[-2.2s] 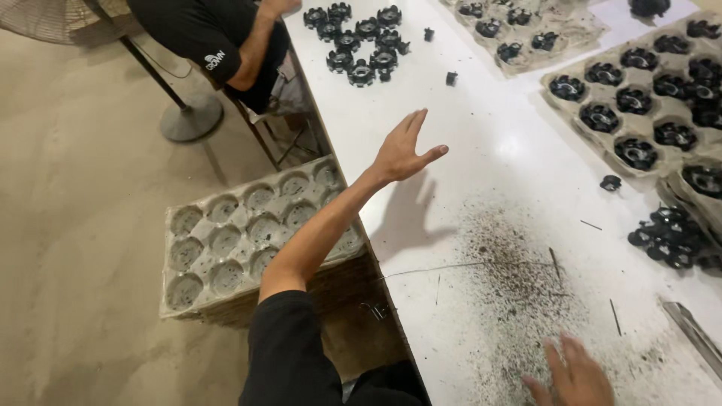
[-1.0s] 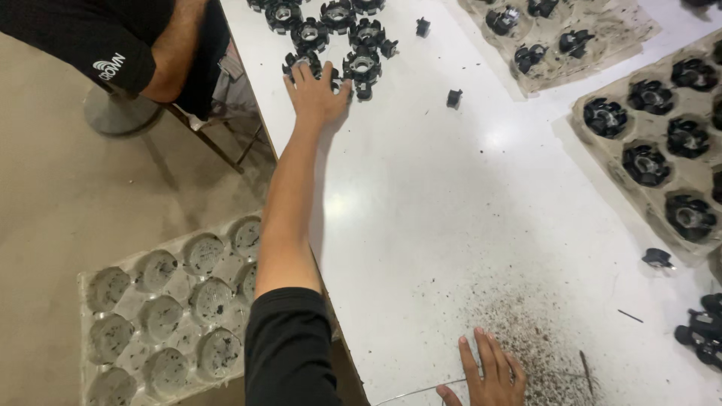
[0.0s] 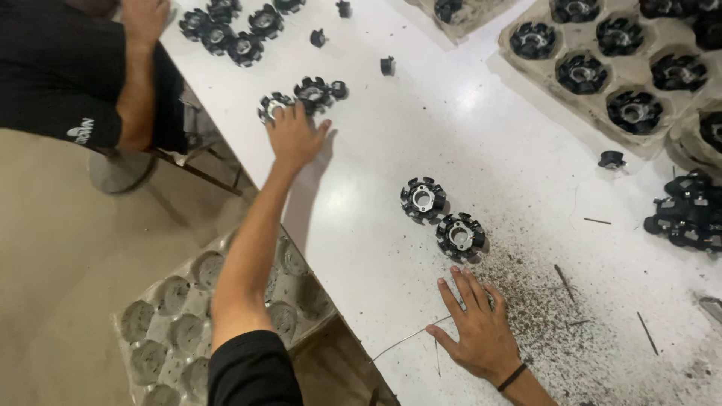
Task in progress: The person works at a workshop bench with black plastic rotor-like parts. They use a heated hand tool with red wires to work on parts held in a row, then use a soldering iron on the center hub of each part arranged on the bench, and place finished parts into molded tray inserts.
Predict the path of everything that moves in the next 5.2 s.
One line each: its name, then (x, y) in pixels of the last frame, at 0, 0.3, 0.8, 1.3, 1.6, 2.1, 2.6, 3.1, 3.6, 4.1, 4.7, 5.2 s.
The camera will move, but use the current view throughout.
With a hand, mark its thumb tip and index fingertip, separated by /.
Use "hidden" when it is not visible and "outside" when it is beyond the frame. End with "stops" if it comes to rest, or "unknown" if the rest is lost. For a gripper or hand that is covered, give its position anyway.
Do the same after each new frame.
black round stator core: (460, 236) (460, 236) (555, 249) outside outside outside outside outside outside outside outside outside
black round stator core: (423, 200) (423, 200) (547, 363) outside outside outside outside outside stops
black round stator core: (276, 111) (308, 153) (462, 251) outside outside outside outside outside outside outside outside outside
black round stator core: (314, 94) (341, 134) (521, 269) outside outside outside outside outside outside outside stops
small black plastic bobbin: (337, 89) (346, 124) (365, 171) stops
left hand: (333, 117)/(299, 88) (381, 173)/(343, 148) (567, 348)/(541, 308) outside outside outside outside outside outside outside outside outside
right hand: (429, 327)/(442, 280) (449, 374)/(468, 328) outside/(617, 384) outside outside outside outside outside outside outside outside outside

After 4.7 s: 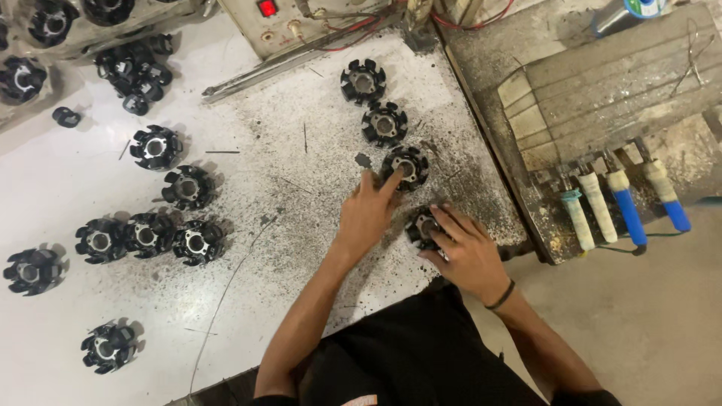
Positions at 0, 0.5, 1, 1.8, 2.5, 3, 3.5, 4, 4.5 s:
black round stator core: (426, 228) (418, 209) (421, 220) stops
black round stator core: (197, 241) (195, 231) (256, 207) (328, 178) (324, 144) stops
black round stator core: (187, 187) (187, 187) (154, 197) (288, 117) (307, 98) stops
black round stator core: (155, 147) (155, 147) (155, 147) (155, 147) (153, 146) (340, 212) (348, 194) (343, 191) (343, 191)
black round stator core: (148, 235) (148, 235) (148, 235) (148, 235) (148, 235) (148, 235) (152, 234) (371, 264) (365, 240)
black round stator core: (100, 240) (100, 240) (100, 240) (100, 240) (100, 240) (100, 240) (100, 240) (100, 240) (150, 217)
left hand: (404, 202)/(404, 179) (223, 226)/(195, 227) (226, 208)/(203, 191) (297, 155)/(285, 131) (225, 134)/(191, 116) (346, 229)/(331, 205) (179, 223)/(144, 234) (355, 282)/(364, 256) (272, 213)/(264, 186)
right hand: (423, 256)/(428, 229) (406, 225)/(414, 202) (299, 209)/(270, 199) (335, 198)/(341, 172) (343, 182)/(346, 152) (344, 165)/(339, 147) (351, 220)/(359, 193) (371, 240)/(357, 218) (357, 280)/(369, 245)

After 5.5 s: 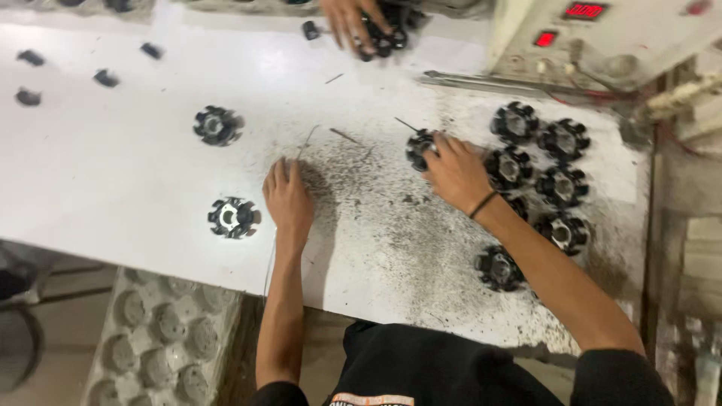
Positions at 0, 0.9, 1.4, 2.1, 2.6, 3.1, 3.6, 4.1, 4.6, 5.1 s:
black round stator core: (425, 150) (458, 141) stops
black round stator core: (215, 125) (445, 212) (454, 188) stops
black round stator core: (232, 218) (232, 218) (232, 218) (446, 256) (449, 238) stops
white soldering iron with teal collar: (715, 383) (715, 383) (715, 383) (715, 383) (715, 383) outside outside (580, 306) (620, 331) (658, 386)
thin solder wire: (274, 250) (274, 250) (274, 250) (274, 250) (274, 250) (349, 177) (578, 335) (576, 298) (567, 293) (555, 276)
left hand: (296, 181)/(291, 157) (428, 214)/(438, 191) (358, 173)/(344, 151) (431, 258)/(442, 236) (375, 181)/(365, 160) (331, 175)/(334, 171) (581, 333)/(590, 332) (574, 297)/(584, 295) (554, 298)/(572, 293) (543, 276)/(559, 266)
right hand: (418, 175)/(427, 151) (454, 201)/(453, 176) (455, 227)/(468, 200) (457, 261)/(459, 238) (457, 281)/(473, 259) (701, 380)/outside outside (563, 323)/(580, 317) (633, 335)/(615, 296) (644, 364)/(635, 351)

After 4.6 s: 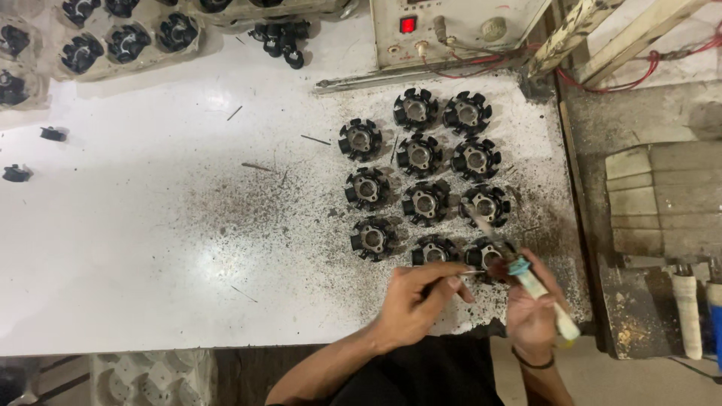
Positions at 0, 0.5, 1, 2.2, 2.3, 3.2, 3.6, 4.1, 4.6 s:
white soldering iron with teal collar: (538, 293) (588, 334) (584, 334) (591, 275) (590, 270) (597, 297) (598, 330) (601, 328) (585, 211)
thin solder wire: (468, 273) (473, 251) (483, 261) (409, 239) (405, 242) (464, 258) (488, 265) (475, 253) (383, 266)
left hand: (454, 283)/(470, 273) (457, 257)/(468, 244) (471, 261)/(481, 250) (460, 209)/(480, 197) (458, 214)/(476, 201) (459, 229)/(469, 217) (470, 268)/(481, 257) (450, 259)/(466, 241) (453, 125)/(476, 106)
right hand: (547, 295)/(529, 259) (570, 320)/(565, 306) (557, 316)/(558, 310) (569, 265)/(567, 254) (568, 260)/(566, 249) (579, 285)/(572, 274) (574, 322)/(572, 305) (579, 316)/(577, 304) (562, 201)/(561, 193)

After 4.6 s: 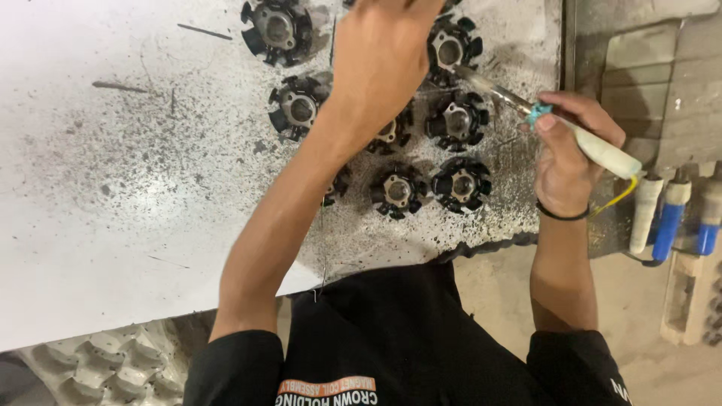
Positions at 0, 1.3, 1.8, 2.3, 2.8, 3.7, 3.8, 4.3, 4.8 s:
white soldering iron with teal collar: (579, 138) (572, 34) outside outside (488, 1) (496, 75) (490, 107) (464, 102) (465, 176)
thin solder wire: (324, 242) (329, 202) (335, 210) (339, 214) (310, 213) (300, 236) (298, 245) (297, 252) (296, 258)
left hand: (410, 6)/outside outside (403, 2)/outside outside (324, 5)/outside (320, 57)/(334, 39) (324, 78)/(341, 58) (328, 92)/(343, 74) (280, 112)/(296, 101)
right hand: (550, 121)/(548, 107) (537, 18)/(538, 1) outside outside outside (458, 54)/(455, 37) (453, 91)/(453, 71) (418, 95)/(418, 75) (427, 174)/(433, 148)

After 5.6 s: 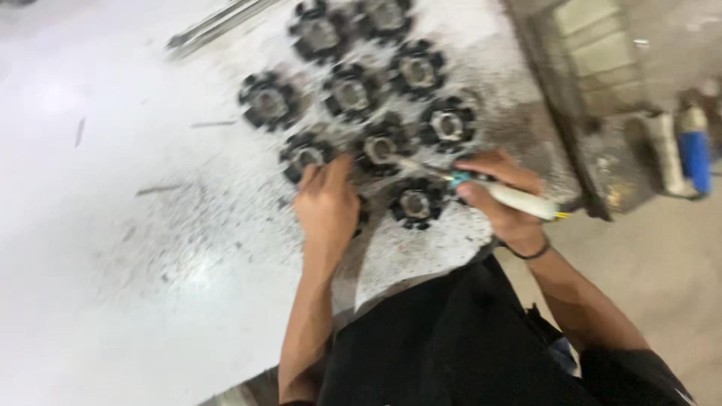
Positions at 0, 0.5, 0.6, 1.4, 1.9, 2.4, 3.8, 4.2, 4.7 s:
white soldering iron with teal collar: (499, 194) (498, 186) (496, 184) (538, 235) (532, 250) (529, 250) (428, 263) (458, 216) (417, 174)
thin solder wire: (357, 288) (333, 297) (335, 297) hidden hidden hidden hidden hidden hidden
left hand: (338, 182)/(348, 158) (358, 174)/(363, 160) (360, 173)/(365, 159) (386, 226)/(392, 204) (406, 234)/(409, 219) (413, 238)/(411, 219) (343, 248)/(336, 232) (315, 254)/(318, 243) (296, 191)/(294, 175)
right hand: (460, 191)/(462, 167) (460, 183)/(462, 166) (458, 181)/(459, 162) (500, 226)/(498, 205) (494, 242)/(495, 223) (489, 238)/(492, 221) (392, 256)/(392, 234) (417, 215)/(414, 198) (385, 173)/(384, 158)

